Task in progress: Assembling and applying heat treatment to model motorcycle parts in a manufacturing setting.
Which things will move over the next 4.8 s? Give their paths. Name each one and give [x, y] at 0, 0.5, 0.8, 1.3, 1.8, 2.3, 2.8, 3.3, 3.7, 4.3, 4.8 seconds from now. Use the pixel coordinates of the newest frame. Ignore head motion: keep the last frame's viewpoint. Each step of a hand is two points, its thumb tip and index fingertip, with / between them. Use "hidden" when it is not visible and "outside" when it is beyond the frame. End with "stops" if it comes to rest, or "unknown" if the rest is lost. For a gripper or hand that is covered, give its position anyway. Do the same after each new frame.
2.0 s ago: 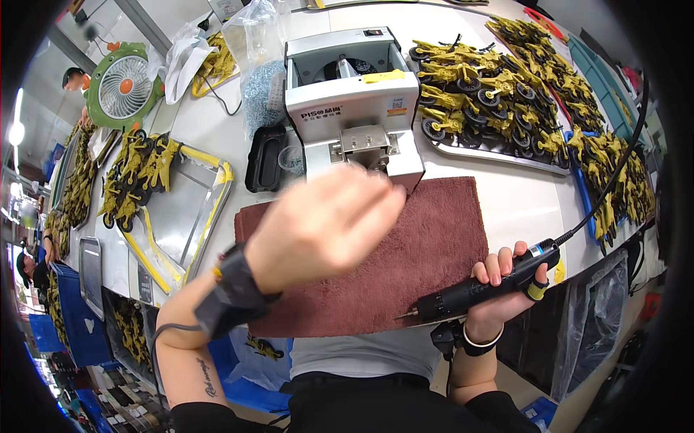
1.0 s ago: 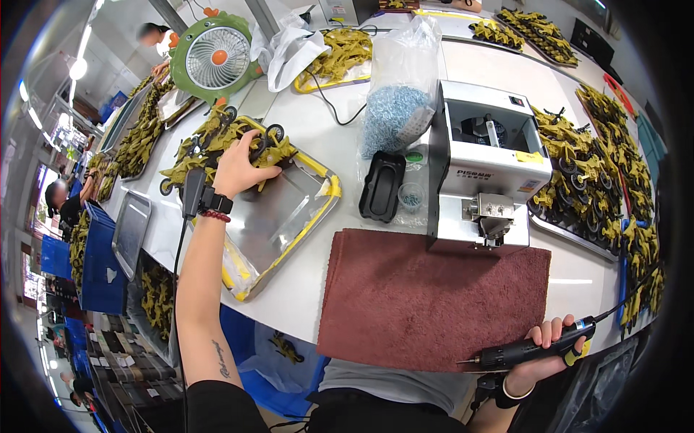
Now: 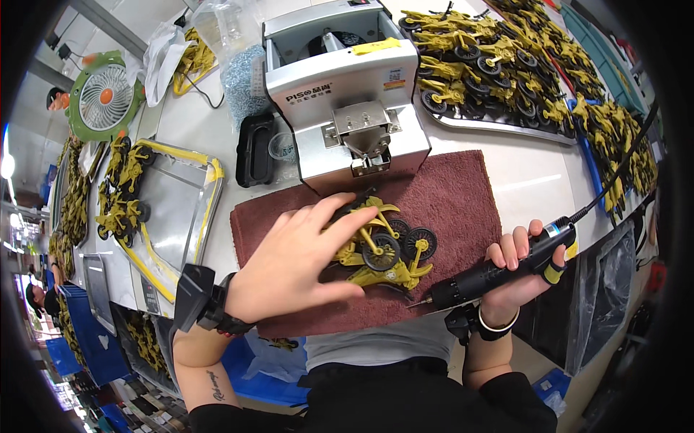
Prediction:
black electric screwdriver: [497, 271] [496, 270] [495, 271] [499, 272] [502, 263] [492, 253] [483, 237] stops
yellow toy motorcycle: [354, 238] [267, 227] [252, 232] [438, 188] [427, 194] stops
yellow toy motorcycle: [367, 214] [328, 233] stops
yellow motorcycle body half: [385, 274] [369, 272] [369, 272] [369, 272] [380, 273] [358, 261] [296, 286] [276, 289] [305, 305] [283, 291] [262, 294]
black spoked toy wheel: [420, 244] [400, 241] [400, 241] [400, 241] [400, 241] [400, 241] [400, 241] [400, 241] [400, 241] [400, 241] [395, 254]
left hand: [359, 285]/[371, 205] [277, 246]/[286, 195] [266, 253]/[267, 201] [436, 232]/[456, 178] [377, 294]/[382, 261] [359, 281]/[359, 237] [307, 312]/[293, 266] [279, 314]/[274, 268] [319, 319]/[303, 283] [250, 287]/[299, 252] [279, 307]/[266, 258]
right hand: [565, 247]/[538, 229] [566, 248]/[540, 227] [567, 248]/[540, 227] [566, 249]/[539, 231] [568, 240]/[536, 216] [535, 233]/[528, 236] [514, 265]/[528, 258] [424, 297]/[419, 278] [425, 287]/[417, 265] [425, 295]/[407, 264] [408, 308]/[407, 279]

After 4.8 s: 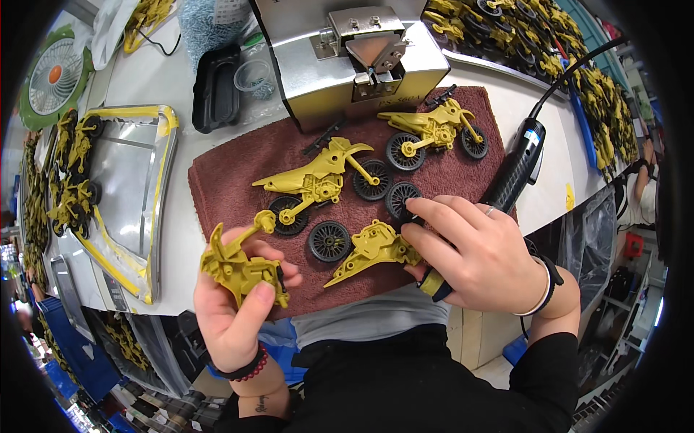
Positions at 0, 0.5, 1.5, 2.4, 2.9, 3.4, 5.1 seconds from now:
yellow motorcycle body half: [241, 271] [211, 229] [211, 229] [211, 229] [211, 229] [200, 228] [272, 306]
black spoked toy wheel: [404, 201] [396, 206] [396, 206] [357, 252] [347, 252] [361, 256] [339, 300]
black spoked toy wheel: [330, 240] [330, 240] [279, 279] [288, 274] [272, 280] [272, 280] hidden
left hand: [265, 284]/[239, 220] [334, 289]/[306, 233] [294, 314]/[283, 289] [314, 303]/[307, 285] [247, 287]/[198, 257] [202, 258]/[181, 223] [256, 330]/[256, 282]
right hand: [421, 267]/[420, 232] [429, 261]/[422, 233] [441, 219]/[413, 186] [388, 252]/[369, 229] [412, 264]/[368, 236] [395, 264]/[360, 239] [391, 353]/[377, 251]

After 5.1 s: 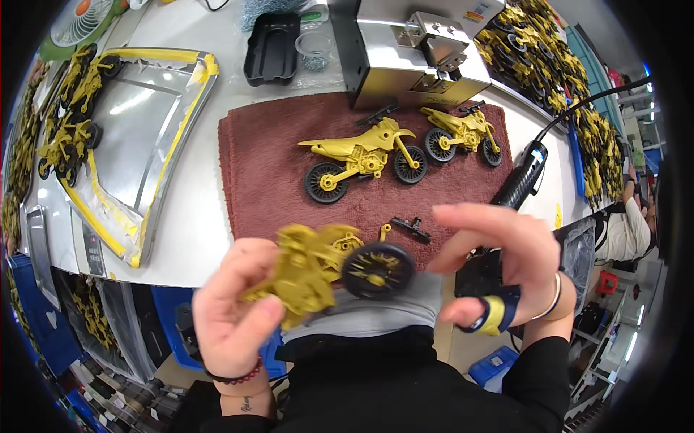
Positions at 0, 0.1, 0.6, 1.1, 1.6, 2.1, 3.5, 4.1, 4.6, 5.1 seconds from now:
yellow motorcycle body half: [301, 276] [232, 264] [239, 253] [278, 223] [335, 233] [338, 235] [396, 279] [410, 293] [425, 295] [442, 334]
black spoked toy wheel: [377, 271] [290, 237] [281, 201] [309, 176] [325, 163] [326, 162] [461, 260] [469, 290] [471, 293] [498, 353]
black spoked toy wheel: hidden hidden hidden [343, 295] [398, 265] [397, 295] [376, 329] [375, 348] [375, 359] [375, 370]
black toy handlebar: [411, 228] [411, 228] [411, 228] [411, 228] [411, 228] [411, 228] [451, 226] [410, 258] [421, 259] [461, 301]
left hand: [277, 303]/[279, 250] [218, 291]/[214, 231] [255, 294]/[218, 224] [299, 279]/[274, 202] [356, 290]/[344, 261] [359, 295]/[343, 264] [370, 295]/[361, 241] [399, 305]/[395, 277] [415, 305]/[408, 284] [424, 339]/[434, 312]
right hand: [438, 321]/[433, 215] [414, 288]/[398, 206] [351, 252]/[286, 225] [383, 290]/[384, 255] [420, 266]/[422, 226] [419, 286]/[422, 262] [449, 245]/[453, 209] [438, 253]/[424, 238] [461, 248]/[451, 230] [472, 304]/[460, 282]

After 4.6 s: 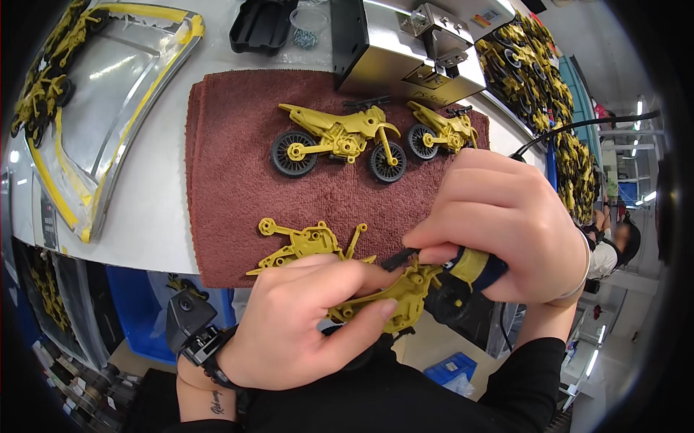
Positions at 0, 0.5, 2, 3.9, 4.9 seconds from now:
yellow motorcycle body half: [399, 298] [417, 340] [415, 302] [217, 215] [382, 242]
yellow motorcycle body half: [309, 245] [309, 245] [309, 245] [294, 244] [397, 256]
black spoked toy wheel: [448, 299] [475, 362] [445, 314] [289, 185] [448, 262]
black spoked toy wheel: [343, 364] [344, 377] hidden [210, 280] [341, 306]
black toy handlebar: [399, 259] [443, 306] [413, 268] [196, 164] [391, 200]
left hand: [387, 307]/[380, 284] [397, 343]/[408, 316] [401, 316]/[404, 295] [195, 229]/[194, 180] [354, 259]/[379, 215]
right hand: [440, 251]/[433, 230] [452, 309]/[439, 286] [458, 292]/[449, 261] [367, 265]/[353, 236] [430, 253]/[433, 197]

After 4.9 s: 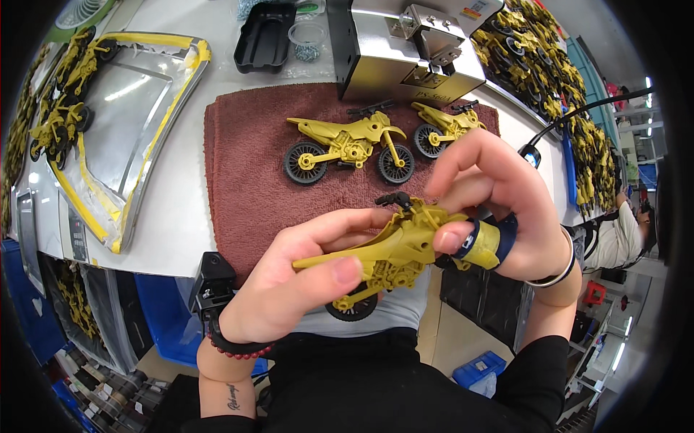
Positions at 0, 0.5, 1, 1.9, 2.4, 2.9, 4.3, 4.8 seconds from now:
yellow motorcycle body half: [388, 240] [387, 240] [391, 240] [381, 242] [388, 269] [379, 282] [378, 292] [377, 292]
yellow motorcycle body half: [396, 252] [391, 252] [392, 252] [384, 252] [391, 278] [382, 295] [378, 309] [378, 309]
black spoked toy wheel: [453, 258] [449, 254] [463, 246] [458, 235] [467, 251] [457, 283] [438, 298] [430, 291]
black spoked toy wheel: [351, 302] [356, 304] [348, 288] [335, 296] hidden hidden hidden hidden
black toy handlebar: [395, 200] [397, 196] [400, 194] [384, 190] [377, 235] [348, 263] [337, 294] [337, 297]
left hand: [357, 256]/[389, 215] [376, 271]/[391, 216] [384, 298]/[391, 218] [386, 309]/[381, 217] [387, 312]/[372, 258] [377, 316]/[370, 278] [380, 327]/[348, 282] [385, 343]/[379, 282]
right hand: [435, 249]/[437, 195] [429, 248]/[437, 198] [439, 226]/[443, 190] [461, 289]/[441, 176] [410, 311]/[413, 262] [400, 333]/[408, 292] [420, 345]/[420, 289] [431, 315]/[433, 262]

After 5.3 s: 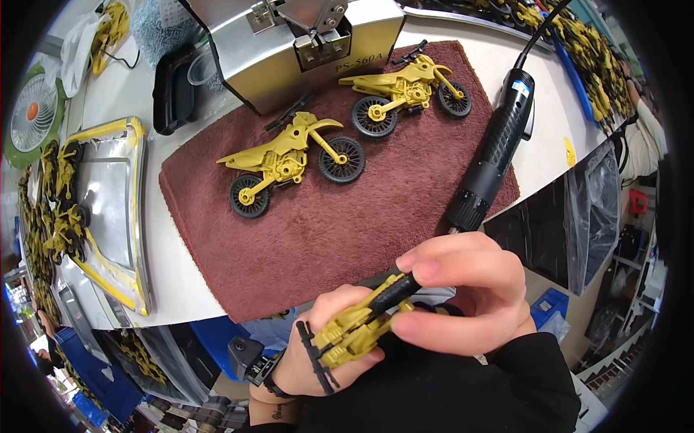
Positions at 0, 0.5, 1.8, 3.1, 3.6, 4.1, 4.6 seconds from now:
yellow motorcycle body half: [347, 325] [343, 339] [358, 333] [368, 336] [371, 333] [366, 336] [372, 329]
yellow motorcycle body half: [356, 341] [368, 345] [366, 351] [378, 349] [378, 349] [373, 350] [378, 341]
black spoked toy wheel: [395, 292] [385, 312] [408, 302] [417, 299] [426, 305] [422, 303] [425, 298]
black toy handlebar: [317, 357] [313, 380] [321, 363] [336, 368] [333, 358] stops
left hand: [385, 356]/[360, 290] [379, 363]/[379, 320] [401, 350]/[396, 309] [407, 353]/[402, 301] [411, 357]/[407, 307] [412, 355]/[408, 303] [410, 351]/[408, 302]
right hand: [403, 320]/[402, 314] [404, 317]/[424, 312] [424, 333]/[383, 282] [412, 339]/[381, 283] [416, 347]/[389, 288] [422, 347]/[395, 286] [407, 339]/[385, 284]

